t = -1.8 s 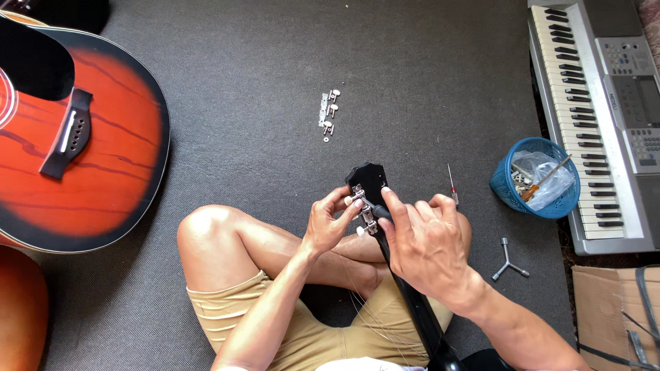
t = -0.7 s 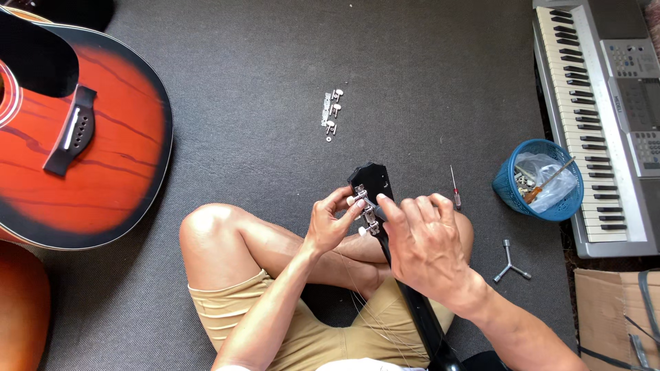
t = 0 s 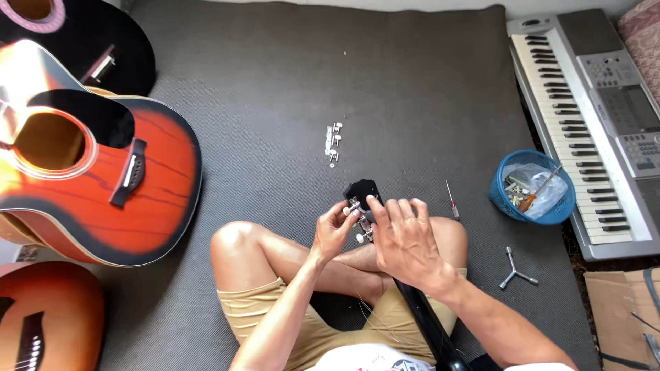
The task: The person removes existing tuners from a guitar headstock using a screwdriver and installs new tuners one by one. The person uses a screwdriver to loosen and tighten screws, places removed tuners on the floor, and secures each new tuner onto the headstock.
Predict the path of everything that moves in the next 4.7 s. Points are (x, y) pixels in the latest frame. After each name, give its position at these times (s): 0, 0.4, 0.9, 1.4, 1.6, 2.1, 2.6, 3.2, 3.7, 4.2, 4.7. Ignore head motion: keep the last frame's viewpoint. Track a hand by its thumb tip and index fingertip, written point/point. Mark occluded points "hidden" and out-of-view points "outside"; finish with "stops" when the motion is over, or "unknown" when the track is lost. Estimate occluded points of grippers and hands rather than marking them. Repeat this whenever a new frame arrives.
black-handled screwdriver: (368, 215) (373, 221) (368, 208) (365, 189) (365, 190) (362, 200) (358, 200) (360, 198) (364, 203) (416, 202) (365, 216)
left hand: (355, 213)/(354, 203) (354, 211)/(353, 198) (353, 208)/(353, 195) (353, 204)/(352, 190) (353, 203)/(352, 189) (354, 204)/(353, 190) (353, 202)/(352, 188) (353, 202)/(352, 189) (353, 202)/(352, 190) (354, 205)/(351, 194) (354, 207)/(353, 196)
right hand: (372, 225)/(368, 196) (369, 224)/(375, 198) (371, 212)/(368, 192) (365, 198)/(370, 174) (372, 197)/(369, 174) (359, 209)/(363, 187) (362, 206)/(355, 183) (367, 200)/(363, 181) (375, 213)/(368, 198) (413, 228)/(406, 193) (365, 209)/(356, 204)

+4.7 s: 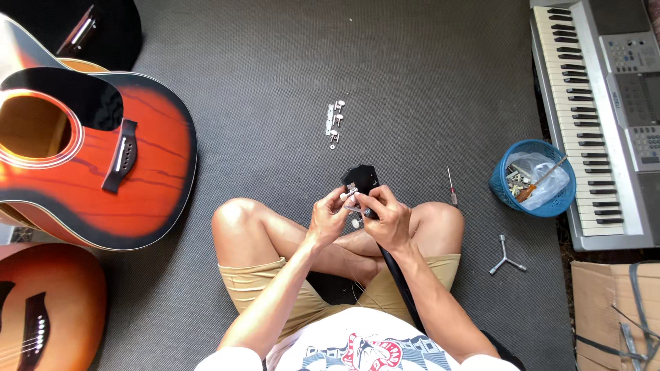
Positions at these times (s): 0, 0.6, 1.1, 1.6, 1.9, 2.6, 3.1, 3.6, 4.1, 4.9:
black-handled screwdriver: (364, 212) (353, 208) (355, 207) (356, 207) (357, 205) (398, 200) (408, 203) (416, 191) (435, 174) (374, 104)
small metal tuner post: hidden hidden hidden hidden hidden (333, 200) (328, 201) (351, 150) (369, 110) (369, 104)
left hand: (354, 200)/(353, 187) (325, 189)/(350, 186) (311, 185)/(343, 185) (309, 185)/(341, 184) (316, 185)/(340, 183) (331, 197)/(335, 190) (330, 201)/(331, 195) (338, 188)/(337, 184) (369, 110)/(366, 111) (333, 142)/(339, 148)
right hand: (365, 205)/(356, 200) (354, 201)/(355, 200) (353, 203)/(355, 201) (354, 203)/(355, 201) (355, 205)/(356, 200) (391, 197)/(394, 197) (398, 201)/(402, 204) (407, 190)/(409, 191) (426, 171)/(428, 172) (374, 104)/(374, 109)

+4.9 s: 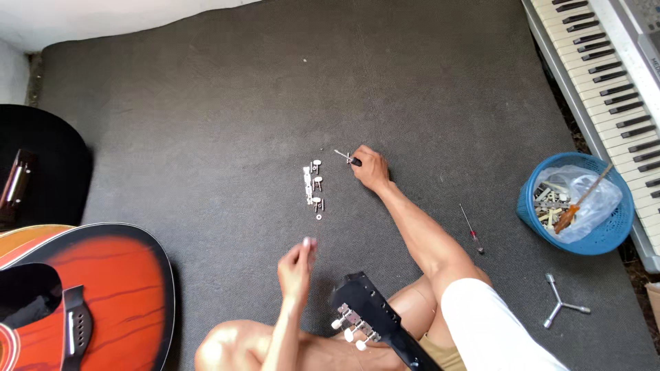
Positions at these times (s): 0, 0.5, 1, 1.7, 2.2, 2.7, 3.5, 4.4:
black-handled screwdriver: (351, 159) (393, 200) (441, 295) (480, 262) (469, 247) (465, 242) (467, 244) (467, 252)
tuning key with white knob: (337, 324) (337, 324) (331, 322) (292, 273) (359, 167) (355, 158) (349, 160) (346, 163)
left hand: (307, 241)/(317, 241) (309, 300)/(326, 296) (331, 332)/(334, 332) (288, 286)/(289, 280) (361, 170)/(359, 170) (355, 161)/(357, 164) (350, 161)/(352, 165) (324, 254)/(338, 255)
right hand: (351, 159)/(353, 164) (397, 207)/(390, 199) (447, 301)/(438, 286) (478, 263)/(480, 257) (466, 250)/(468, 246) (464, 241)/(464, 240) (465, 243)/(465, 241) (469, 259)/(467, 250)

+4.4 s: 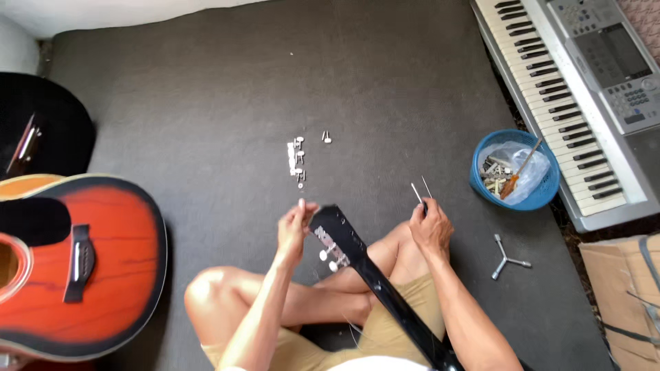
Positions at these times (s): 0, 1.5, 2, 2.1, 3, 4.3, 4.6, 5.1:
black-handled screwdriver: (422, 202) (334, 285) (326, 283) hidden hidden (324, 290) (321, 292) (326, 288)
left hand: (302, 201)/(315, 206) (330, 260)/(324, 246) stops
right hand: (422, 206)/(422, 201) (335, 290)/(332, 285) (318, 279)/(319, 274) (326, 278)/(326, 302) (308, 298)/(335, 317) (325, 297)/(323, 283) (322, 299)/(322, 286) (329, 294)/(324, 280)

